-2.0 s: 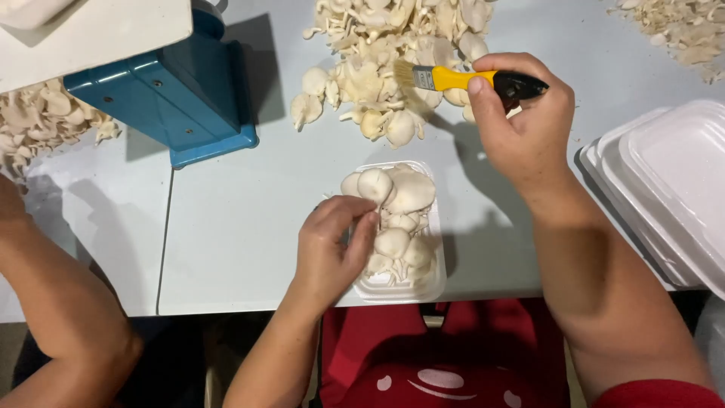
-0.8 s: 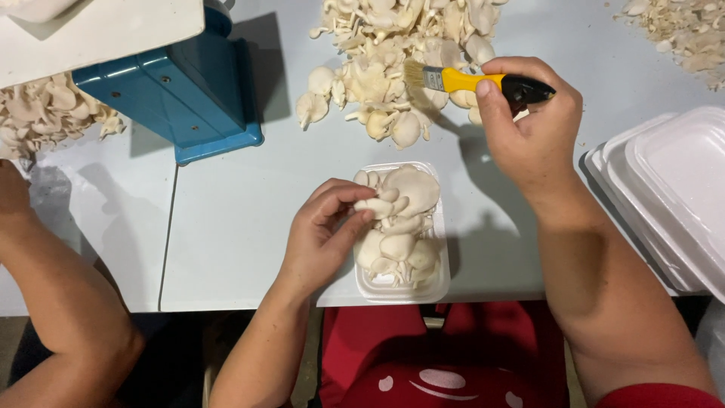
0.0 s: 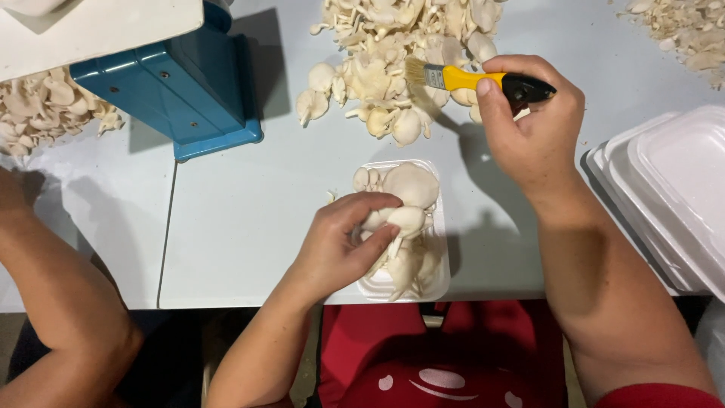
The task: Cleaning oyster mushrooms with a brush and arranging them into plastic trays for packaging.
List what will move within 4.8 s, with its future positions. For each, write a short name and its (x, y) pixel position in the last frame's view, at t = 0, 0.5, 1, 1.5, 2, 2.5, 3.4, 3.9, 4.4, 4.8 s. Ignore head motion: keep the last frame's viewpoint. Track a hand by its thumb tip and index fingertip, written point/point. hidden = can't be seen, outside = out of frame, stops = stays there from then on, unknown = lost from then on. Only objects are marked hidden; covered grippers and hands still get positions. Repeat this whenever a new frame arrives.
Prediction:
yellow and black brush: (475, 80) (476, 83) (474, 84) (476, 82) (476, 84) (476, 85) (491, 95) (481, 95) (481, 95) (476, 99)
oyster mushroom with long stem: (385, 219) (382, 215) (375, 218) (382, 223) (383, 235) hidden hidden hidden hidden hidden
left hand: (396, 227)/(398, 205) (396, 290)/(391, 234) (380, 230)/(369, 198) (380, 231)/(383, 192) (416, 317)/(408, 269) (400, 275)/(432, 267) (426, 344)/(413, 308) (424, 276)/(422, 282) (426, 292)/(434, 279) (357, 169)/(371, 154)
right hand: (488, 83)/(485, 72) (487, 84)/(485, 73) (486, 85)/(485, 73) (488, 84)/(486, 73) (488, 85)/(486, 74) (487, 87)/(485, 76) (514, 81)/(509, 81) (499, 85)/(494, 81) stops

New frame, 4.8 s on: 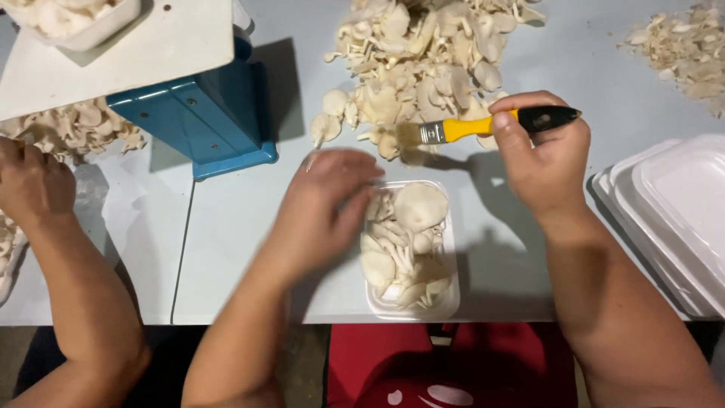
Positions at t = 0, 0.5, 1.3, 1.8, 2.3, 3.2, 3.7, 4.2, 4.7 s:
yellow and black brush: (481, 126) (444, 156) (475, 125) (508, 119) (551, 80) (528, 84) (502, 104) (496, 102) (498, 99)
left hand: (369, 189)/(382, 176) (368, 207)/(389, 175) (323, 211)/(353, 220) (369, 170)/(377, 155) (377, 187)/(416, 182) (373, 234)/(395, 151) (413, 103)/(411, 84) (422, 101)/(424, 95) (389, 102)/(392, 89)
right hand: (503, 113)/(495, 111) (456, 142)/(451, 139) (496, 109)/(486, 113) (536, 94)/(521, 100) (584, 68)/(574, 73) (547, 81)/(545, 74) (505, 98)/(503, 95) (501, 100)/(501, 96) (506, 97)/(508, 92)

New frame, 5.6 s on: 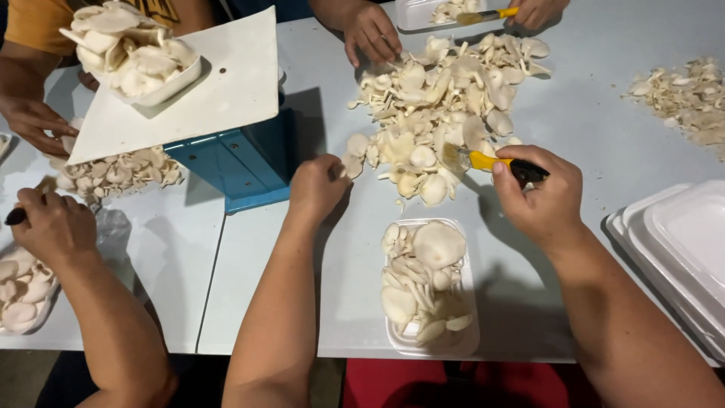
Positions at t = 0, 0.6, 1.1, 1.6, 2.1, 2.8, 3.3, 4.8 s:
yellow and black brush: (493, 164) (478, 165) (518, 143) (611, 103) (631, 97) (656, 90) (651, 90) (576, 114)
small round oyster mushroom: (351, 167) (383, 171) (392, 172) (373, 160) hidden hidden hidden hidden
left hand: (345, 181)/(342, 166) (374, 178)/(380, 167) (379, 179)/(388, 170) (365, 168)/(369, 161) (389, 186)/(395, 182) (504, 171)/(497, 170) (502, 130)/(504, 131) (418, 257)/(422, 254)
right hand: (498, 159)/(496, 154) (509, 158)/(495, 154) (539, 137)/(533, 133) (646, 101)/(641, 99) (661, 102)/(657, 95) (680, 101)/(676, 92) (677, 101)/(678, 90) (600, 116)/(599, 110)

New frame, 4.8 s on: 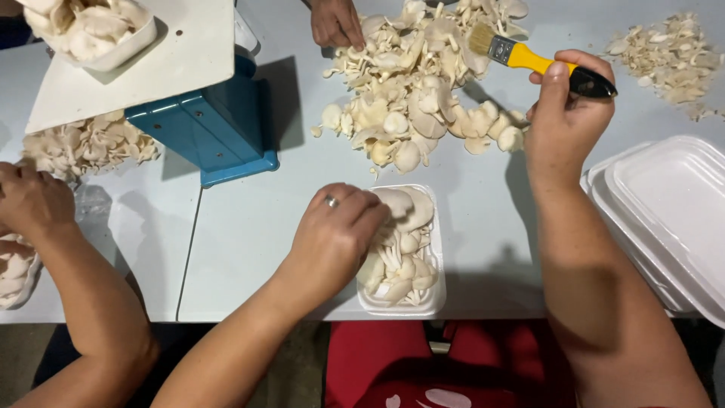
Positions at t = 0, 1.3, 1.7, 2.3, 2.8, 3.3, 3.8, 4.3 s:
yellow and black brush: (538, 65) (516, 69) (487, 83) (478, 93) (467, 96) (458, 105) (495, 85) (514, 270)
flat pale oyster mushroom: (392, 203) (379, 211) stops
left hand: (381, 214)/(384, 210) (305, 286)/(310, 268) (324, 286)/(331, 272) (336, 224)/(352, 207) (336, 227)/(352, 207) (345, 228)/(371, 221) (349, 266)/(353, 238) (353, 280)/(362, 242)
right hand: (561, 65)/(560, 59) (537, 73)/(539, 62) (496, 90)/(496, 81) (489, 101)/(488, 92) (479, 105)/(479, 96) (464, 114)/(466, 100) (500, 104)/(499, 90) (490, 320)/(479, 305)

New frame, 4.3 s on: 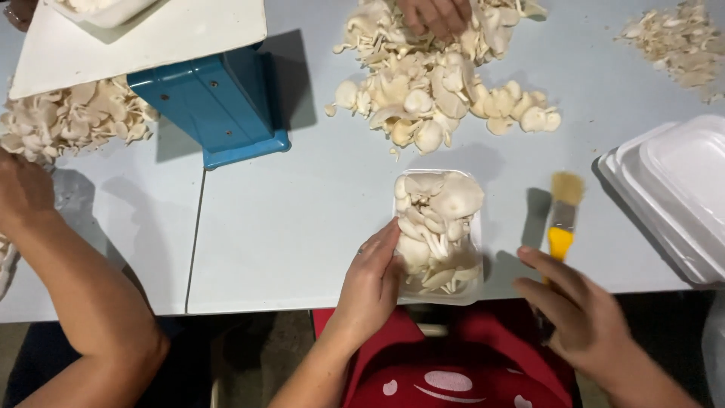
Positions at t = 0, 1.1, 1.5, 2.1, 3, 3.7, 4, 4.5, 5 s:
yellow and black brush: (560, 244) (533, 244) stops
left hand: (391, 259)/(402, 219) (398, 270)/(388, 229) (401, 224)/(385, 188) (397, 225)/(393, 192) (361, 245)/(374, 225) (366, 238)/(378, 228) (368, 238)/(383, 233) (374, 244)/(379, 233) (382, 254)/(387, 238)
right hand: (531, 295)/(523, 280) (503, 270)/(499, 265) (499, 280)/(494, 270) (498, 283)/(493, 269) (505, 273)/(503, 260) (508, 282)/(498, 270) (512, 278)/(509, 263) (518, 277)/(508, 265) (512, 287)/(498, 267)

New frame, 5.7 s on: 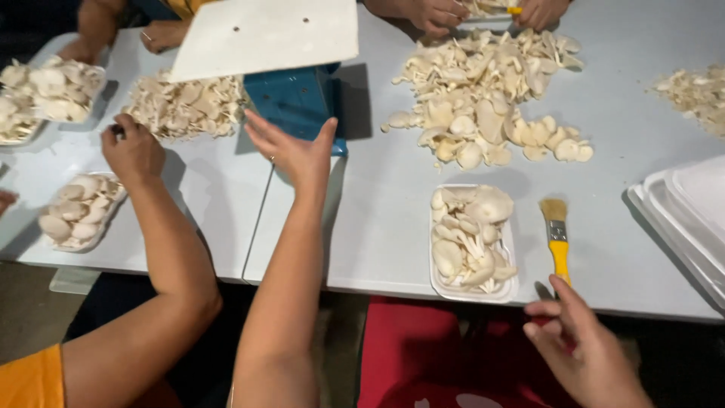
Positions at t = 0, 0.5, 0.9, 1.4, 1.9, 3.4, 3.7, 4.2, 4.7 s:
white foam tray of mushrooms: (472, 243) (474, 246) (473, 245) (473, 232) (398, 102) (257, 60) stops
blue scale with white platform: (289, 85) (289, 85) (286, 90) (280, 112) (279, 130) (281, 151) (281, 155) (293, 151) (296, 135)
left hand: (334, 116)/(246, 114) (331, 85)/(250, 92) (322, 97)/(240, 93) (295, 132)/(210, 98) (271, 153)/(243, 108) (341, 162)/(263, 158) (337, 160)/(264, 151) (341, 165)/(267, 145) (298, 174)/(243, 130)
right hand: (531, 335)/(553, 278) (499, 302)/(499, 274) (496, 290)/(494, 267) (509, 284)/(501, 262) (470, 154)/(448, 138) (294, 80)/(293, 86) (313, 84)/(330, 90) (323, 89)/(326, 83) (337, 100)/(342, 99)

